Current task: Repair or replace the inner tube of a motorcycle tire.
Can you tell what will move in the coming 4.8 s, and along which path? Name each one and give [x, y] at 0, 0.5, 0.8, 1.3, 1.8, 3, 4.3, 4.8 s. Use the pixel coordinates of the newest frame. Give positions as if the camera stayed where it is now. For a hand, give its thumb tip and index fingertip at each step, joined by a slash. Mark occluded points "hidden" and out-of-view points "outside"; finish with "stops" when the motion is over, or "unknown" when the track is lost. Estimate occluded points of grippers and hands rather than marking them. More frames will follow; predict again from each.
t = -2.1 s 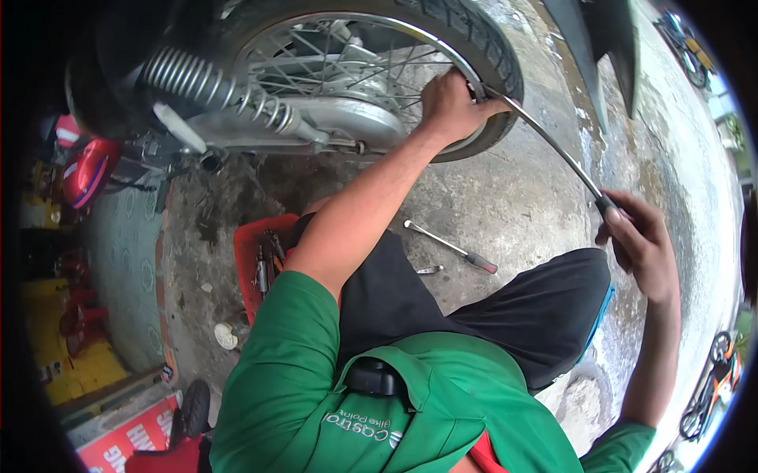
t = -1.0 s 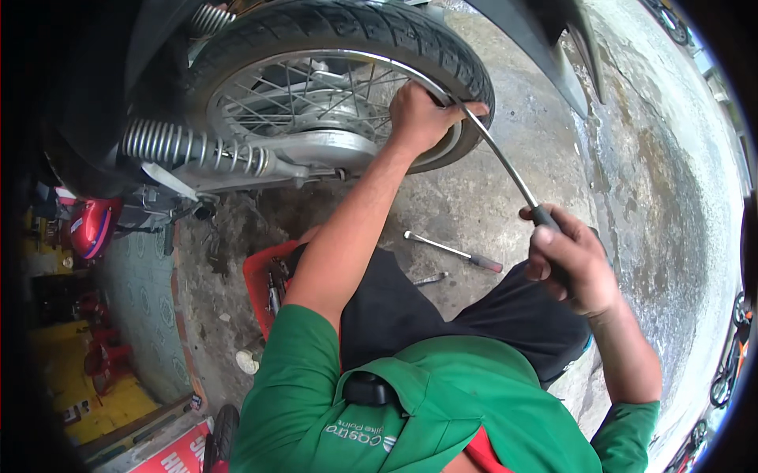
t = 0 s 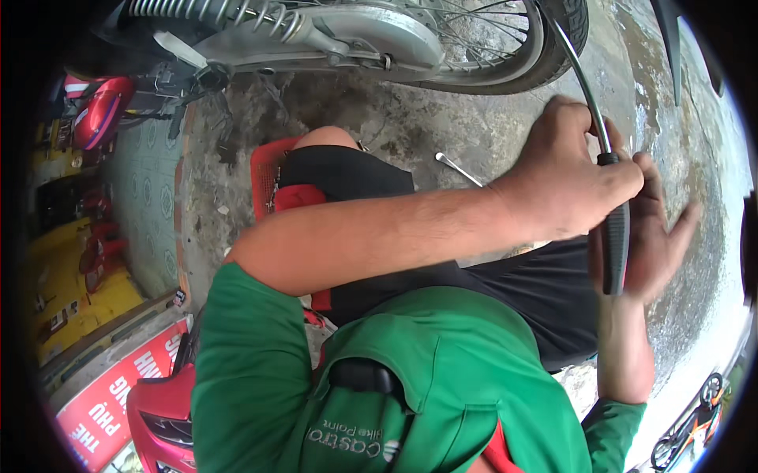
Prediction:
tire lever with black and red handle: [602, 136] [512, 47] outside outside outside [548, 52] stops
tire lever with black and red handle: [474, 180] [488, 191] [492, 194] [511, 130] [668, 145] hidden hidden hidden
left hand: [638, 175]/[610, 162] outside/[555, 33] unknown
right hand: [686, 190]/[633, 141] [514, 221]/[522, 197] [511, 222]/[516, 198] [535, 162]/[542, 159] [623, 275]/[645, 265] [721, 157]/[705, 138] [706, 148]/[701, 158] [675, 171]/[671, 179]

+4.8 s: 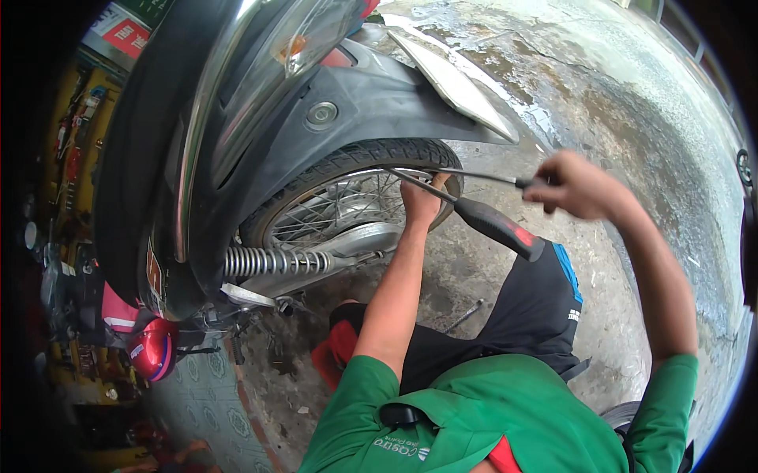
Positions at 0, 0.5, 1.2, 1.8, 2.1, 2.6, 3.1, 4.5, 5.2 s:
tire lever with black and red handle: [445, 196] [445, 196] [362, 243] [310, 237] [340, 224] [333, 247] [304, 242] hidden [290, 244]
tire lever with black and red handle: [497, 179] [469, 225] [471, 205] [429, 241] [450, 240] [473, 209] [456, 208] [463, 206] [463, 206]
ribbed steel tire lever: [457, 322] [457, 322] [457, 322] [457, 322] [457, 322] [457, 322] [457, 322] [454, 326] [468, 209]
left hand: [450, 169]/[441, 166] [435, 174]/[429, 175] [367, 260]/[393, 247] [322, 253]/[338, 243] [349, 255]/[364, 220] [343, 299]/[322, 240] [310, 299]/[296, 259] [343, 271]/[307, 243] [305, 288]/[278, 213]
right hand: [529, 195]/[537, 191] [475, 257]/[474, 250] [491, 230]/[490, 233] [429, 281]/[435, 261] [450, 277]/[454, 260] [493, 235]/[489, 238] [478, 229]/[480, 235] [469, 317]/[463, 309] [522, 237]/[511, 224]

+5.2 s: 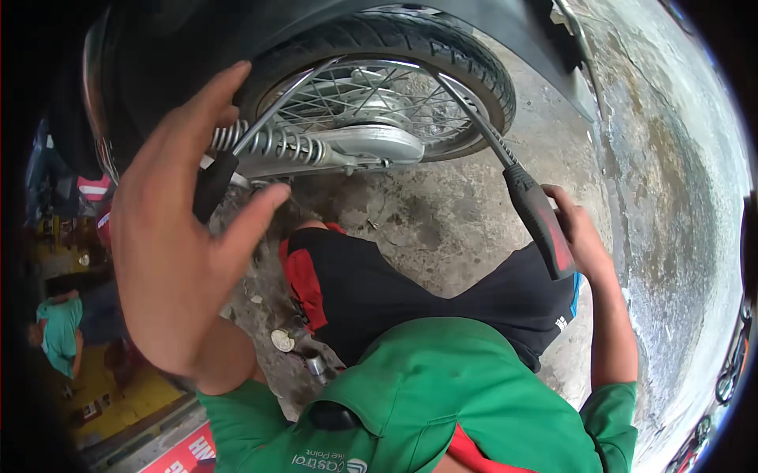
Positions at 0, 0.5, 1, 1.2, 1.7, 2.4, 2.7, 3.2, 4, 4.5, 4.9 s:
tire lever with black and red handle: [496, 150] [496, 150] [496, 150] [496, 150] [496, 150] [496, 150] [520, 151] [493, 164] [328, 134] [296, 161] [254, 124]
ribbed steel tire lever: [512, 160] [560, 172] [579, 168] [590, 160] [601, 186] [565, 188] hidden hidden [435, 142] [459, 161] [446, 141]
left hand: [280, 180]/[273, 71] [479, 183]/[461, 134] [489, 101]/[444, 82] [497, 105]/[457, 85] [499, 101]/[481, 90] [497, 102]/[481, 92] [490, 151]/[495, 153] [520, 152]/[529, 171] [345, 145]/[358, 154] [351, 169]/[355, 174] [357, 148]/[356, 161]
right hand: [548, 217]/[542, 198] [567, 204]/[558, 175] [581, 195]/[570, 167] [586, 182]/[575, 159] [574, 177]/[566, 162] [537, 189]/[525, 172] [484, 201]/[475, 186] [482, 200]/[484, 178] [403, 183]/[417, 165] [463, 192]/[458, 190] [431, 183]/[450, 160]

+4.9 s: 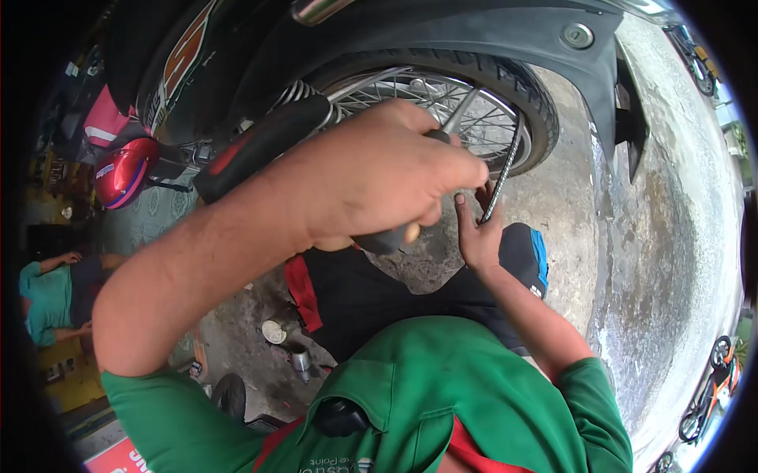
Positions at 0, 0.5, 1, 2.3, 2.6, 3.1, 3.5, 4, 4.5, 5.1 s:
tire lever with black and red handle: [334, 97] [334, 97] [334, 97] [334, 97] [334, 97] [334, 97] [334, 97] [309, 83] [336, 79] [342, 87]
tire lever with black and red handle: [449, 127] [474, 118] hidden [417, 157] [420, 163] [416, 151] [432, 154] stops
ribbed steel tire lever: [503, 171] [479, 164] [469, 152] [458, 154] [465, 155] [463, 155] [466, 158] [460, 155] stops
left hand: [486, 173]/[466, 180] [470, 159]/[464, 157] [428, 156]/[382, 145] [421, 188]/[409, 180] [427, 186]/[414, 176] [427, 181]/[410, 171] [421, 214]/[404, 176] [314, 144]/[252, 119] [337, 155]/[254, 114] [335, 110]/[296, 140]
right hand: [462, 202]/[480, 183] [428, 173]/[460, 156] [416, 168]/[451, 153] [417, 172]/[449, 153] [418, 181]/[451, 151] [411, 187]/[451, 148] [415, 181]/[449, 148] stops

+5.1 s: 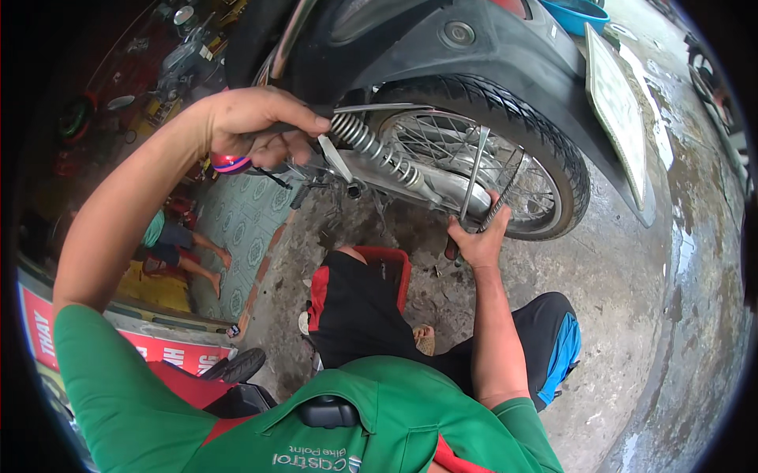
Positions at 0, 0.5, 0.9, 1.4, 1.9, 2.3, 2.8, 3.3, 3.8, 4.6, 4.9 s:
tire lever with black and red handle: [343, 110] [362, 166] [392, 193] [425, 203] [452, 200] [456, 204] [467, 193] [467, 192] [477, 186] [474, 163] [480, 163]
tire lever with black and red handle: [468, 199] [474, 202] [480, 208] [487, 204] [496, 203] [516, 209] [522, 217] [533, 223] [514, 221] [504, 200] [515, 196]
ribbed steel tire lever: [499, 203] [503, 210] [503, 218] [506, 220] [509, 218] [511, 226] [517, 237] [525, 239] [510, 237] [502, 227] [513, 228]
left hand: [324, 119]/[315, 139] [346, 217]/[345, 203] [382, 239]/[379, 228] [423, 245]/[418, 233] [453, 236]/[435, 208] [441, 252]/[438, 205] [451, 248]/[453, 199] [438, 245]/[456, 174] [485, 237]/[469, 164] [491, 192]/[460, 156] [494, 183]/[462, 149]
right hand: [454, 220]/[489, 194] [457, 223]/[490, 196] [459, 225]/[491, 197] [462, 225]/[492, 197] [478, 220]/[496, 195] [490, 225]/[507, 199] [498, 236]/[509, 220] [507, 243]/[524, 227] [496, 246]/[521, 216] [491, 247]/[512, 212] [502, 241]/[522, 209]

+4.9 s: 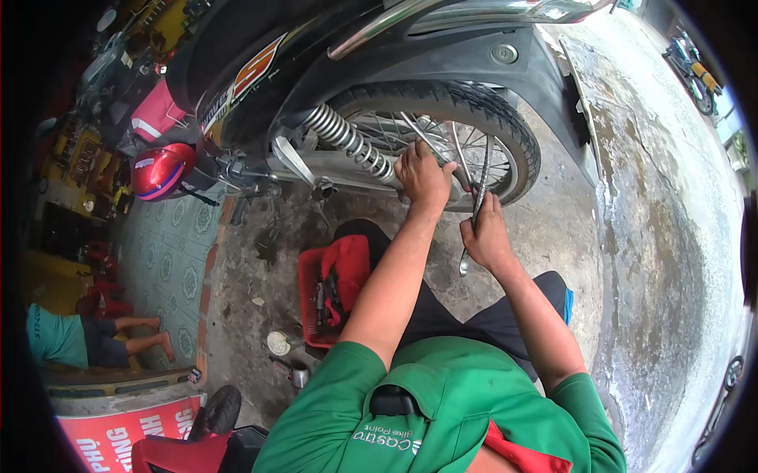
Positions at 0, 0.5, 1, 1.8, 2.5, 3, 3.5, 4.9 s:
tire lever with black and red handle: [467, 175] [469, 213] [469, 248] stops
ribbed steel tire lever: [478, 203] [477, 203] [481, 204] [499, 188] [554, 225] [560, 205] [565, 198] [554, 221]
spoked motorcycle wheel with tire: [417, 154] [427, 152] [430, 156] [426, 152] [427, 152] [435, 148] [438, 152] [426, 152]
left hand: [450, 166]/[418, 138] [507, 139]/[498, 102] [512, 114]/[486, 81] [467, 84]/[443, 54] [487, 167]/[463, 137] [501, 138]/[482, 113] [510, 146]/[502, 126] [524, 193]/[512, 178]
right hand: [470, 217]/[484, 186] [469, 204]/[464, 207] [478, 213]/[467, 230] [494, 190]/[503, 200] [556, 235]/[559, 252] [565, 216]/[574, 236] [566, 205]/[582, 231] [559, 226]/[571, 250]

